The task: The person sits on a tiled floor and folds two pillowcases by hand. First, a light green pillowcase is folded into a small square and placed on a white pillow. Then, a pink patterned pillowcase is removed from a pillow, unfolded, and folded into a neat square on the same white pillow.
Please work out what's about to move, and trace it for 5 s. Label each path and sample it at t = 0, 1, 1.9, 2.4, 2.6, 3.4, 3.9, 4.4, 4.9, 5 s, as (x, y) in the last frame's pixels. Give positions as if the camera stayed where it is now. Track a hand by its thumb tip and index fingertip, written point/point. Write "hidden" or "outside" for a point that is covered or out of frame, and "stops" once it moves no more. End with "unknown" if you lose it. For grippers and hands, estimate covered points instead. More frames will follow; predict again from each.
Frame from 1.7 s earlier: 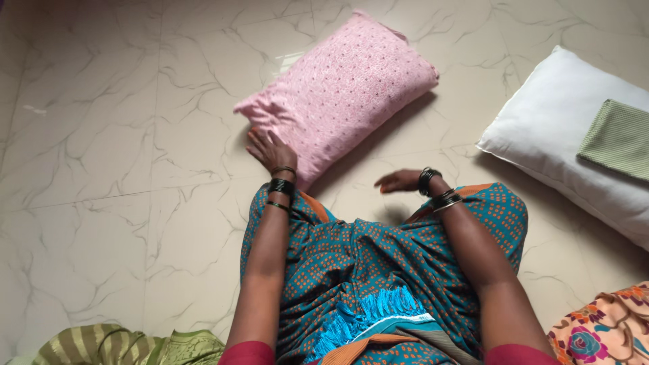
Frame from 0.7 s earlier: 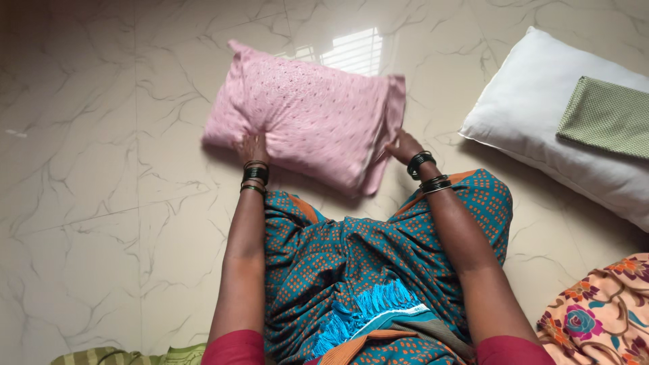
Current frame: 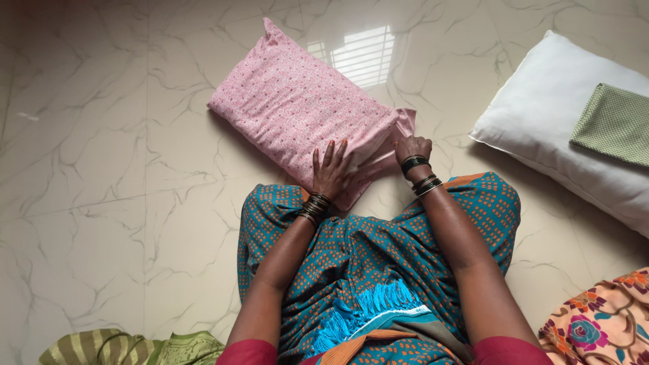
pink patterned pillowcase: (304, 114) (303, 108) (296, 98) (312, 101) (310, 100) (316, 90) (304, 97) (301, 92) (297, 93) (295, 93)
small white pillow: hidden (360, 156) (351, 155) (384, 138) (385, 139) (370, 140) (353, 148) (359, 133) (369, 129) (366, 131)
left hand: (349, 170)/(349, 150) (328, 161)/(336, 143) (349, 115)/(352, 109) (341, 168)/(305, 141) (351, 176)/(306, 150) (301, 143)/(292, 133) (272, 136)/(259, 126) (310, 147)/(275, 120) (294, 146)/(267, 123) (289, 145)/(268, 122)
right hand: (399, 144)/(405, 146) (396, 128)/(396, 128) (388, 143)/(389, 141) (446, 112)/(443, 115) (429, 116)/(433, 116) (348, 184)/(346, 179) (402, 175)/(400, 167) (407, 152)/(429, 136) (339, 168)/(328, 146) (341, 161)/(331, 144)

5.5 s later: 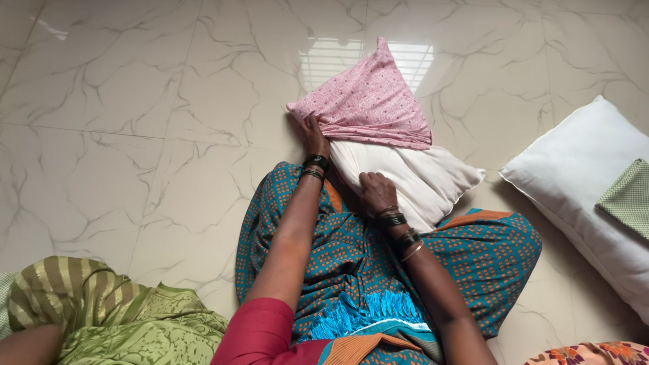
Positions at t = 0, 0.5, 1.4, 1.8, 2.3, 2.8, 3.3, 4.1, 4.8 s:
pink patterned pillowcase: (367, 104) (374, 108) (382, 96) (386, 97) (375, 101) (362, 104) (319, 94) (406, 145) (386, 151)
small white pillow: (406, 174) (399, 175) (418, 154) (433, 165) (429, 159) (422, 155) (398, 170) (474, 124) (474, 124)
left hand: (316, 136)/(316, 118) (312, 125)/(310, 116) (337, 126)/(336, 118) (336, 130)/(341, 117) (323, 122)/(327, 109) (312, 118)/(313, 110) (270, 83)/(271, 80) (356, 155)/(365, 141) (346, 184)/(323, 142)
right hand: (364, 186)/(365, 185) (394, 210)/(391, 207) (429, 183)/(434, 157) (375, 149)/(378, 140) (374, 169)/(381, 163) (379, 191)/(385, 183) (393, 228)/(392, 212) (443, 159)/(443, 156) (453, 159)/(464, 145)

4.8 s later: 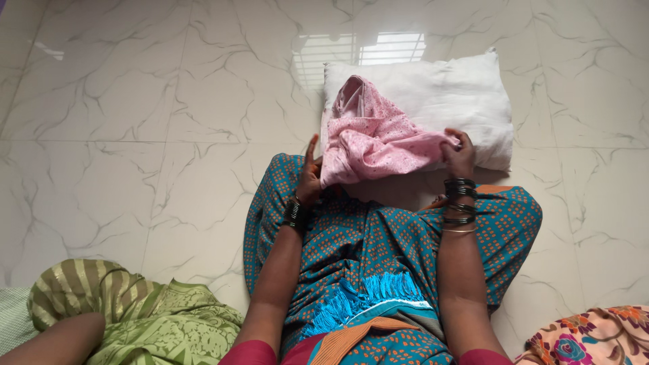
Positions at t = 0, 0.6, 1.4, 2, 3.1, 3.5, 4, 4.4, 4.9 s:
pink patterned pillowcase: (377, 140) (392, 147) (358, 165) (346, 165) (420, 112) (447, 116) (428, 117) stops
left hand: (338, 176)/(312, 136) (294, 162)/(303, 139) (257, 166)/(261, 156) (255, 166)/(263, 157) (274, 24)/outside (324, 75)/(323, 69) (358, 140)/(344, 122) (355, 138)/(351, 143) (357, 138)/(348, 131)
right hand: (447, 142)/(457, 127) (478, 142)/(493, 133) (459, 171)/(448, 165) (409, 196)/(409, 188) outside (503, 109)/(518, 97) (486, 142)/(501, 128) (491, 142)/(502, 133) (495, 144)/(505, 140)

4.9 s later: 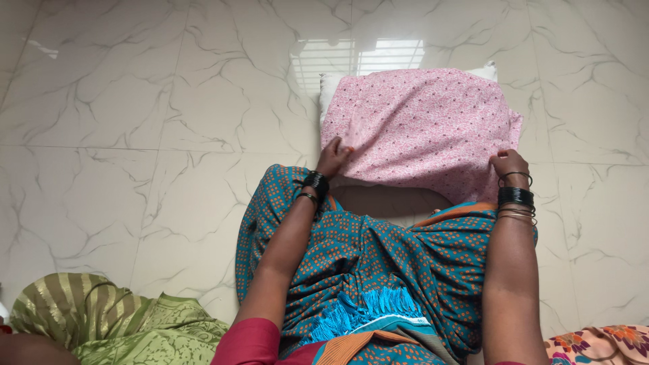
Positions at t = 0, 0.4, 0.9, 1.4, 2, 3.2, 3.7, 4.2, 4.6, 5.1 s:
pink patterned pillowcase: (421, 130) (421, 128) (398, 134) (400, 128) (404, 127) (407, 121) (437, 112) (473, 16) (396, 120) (401, 134)
small white pillow: (330, 87) (330, 87) (477, 103) (465, 77) stops
left hand: (351, 145)/(343, 137) (341, 149)/(331, 151) (330, 142)/(308, 130) (329, 140)/(306, 126) (318, 134)/(304, 124) (288, 129)/(282, 111) (218, 39)/(212, 27) unknown
right hand: (488, 153)/(497, 150) (496, 149)/(506, 151) (460, 156)/(464, 169) (487, 179)/(496, 176) (517, 157)/(551, 141) (542, 176)/(567, 152) unknown

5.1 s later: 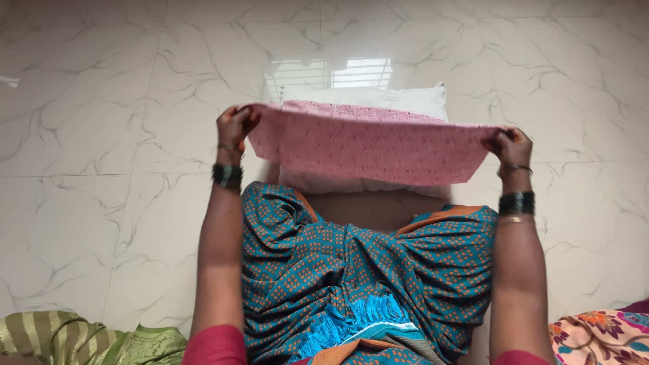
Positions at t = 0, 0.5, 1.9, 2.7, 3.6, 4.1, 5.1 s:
pink patterned pillowcase: (370, 142) (361, 132) (363, 145) (375, 145) (383, 157) (371, 153) (375, 150)
left hand: (249, 111)/(249, 106) (297, 128)/(281, 111) (279, 136)/(263, 142) (271, 152)/(271, 136) (301, 153)/(307, 135) (284, 143)/(281, 120) (395, 129)/(395, 103)
right hand: (500, 134)/(497, 127) (432, 135)/(441, 135) (438, 169)/(450, 173) (480, 153)/(480, 139) (480, 125)/(484, 100) (398, 175)/(393, 172) (426, 164)/(427, 154)

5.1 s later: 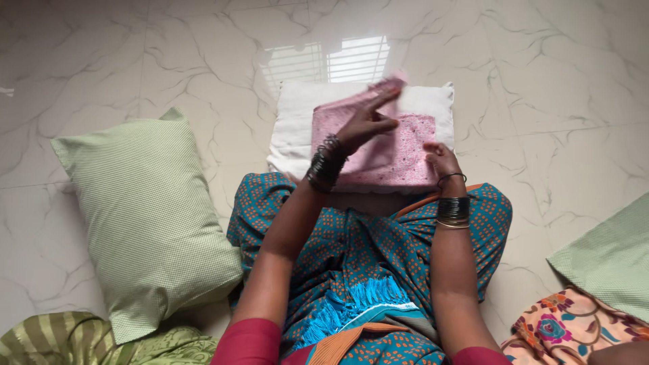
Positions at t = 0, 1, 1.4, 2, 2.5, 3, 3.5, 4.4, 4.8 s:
pink patterned pillowcase: (370, 142) (384, 146) (366, 139) (359, 143) (358, 150) (367, 146) (364, 152) (364, 148) (356, 150)
left hand: (388, 120)/(387, 92) (336, 157)/(329, 132) (321, 143)/(325, 127) (341, 135)/(328, 112) (340, 146)/(325, 122) (325, 148)/(303, 121) (322, 145)/(302, 124) (321, 146)/(306, 132) (312, 148)/(307, 130)
right hand: (426, 151)/(427, 141) (430, 142)/(440, 126) (403, 133)/(408, 119) (378, 141)/(391, 124) (370, 153)/(378, 123) (338, 156)/(345, 125) (352, 135)/(367, 117) (411, 131)/(424, 108) (396, 135)/(397, 122)

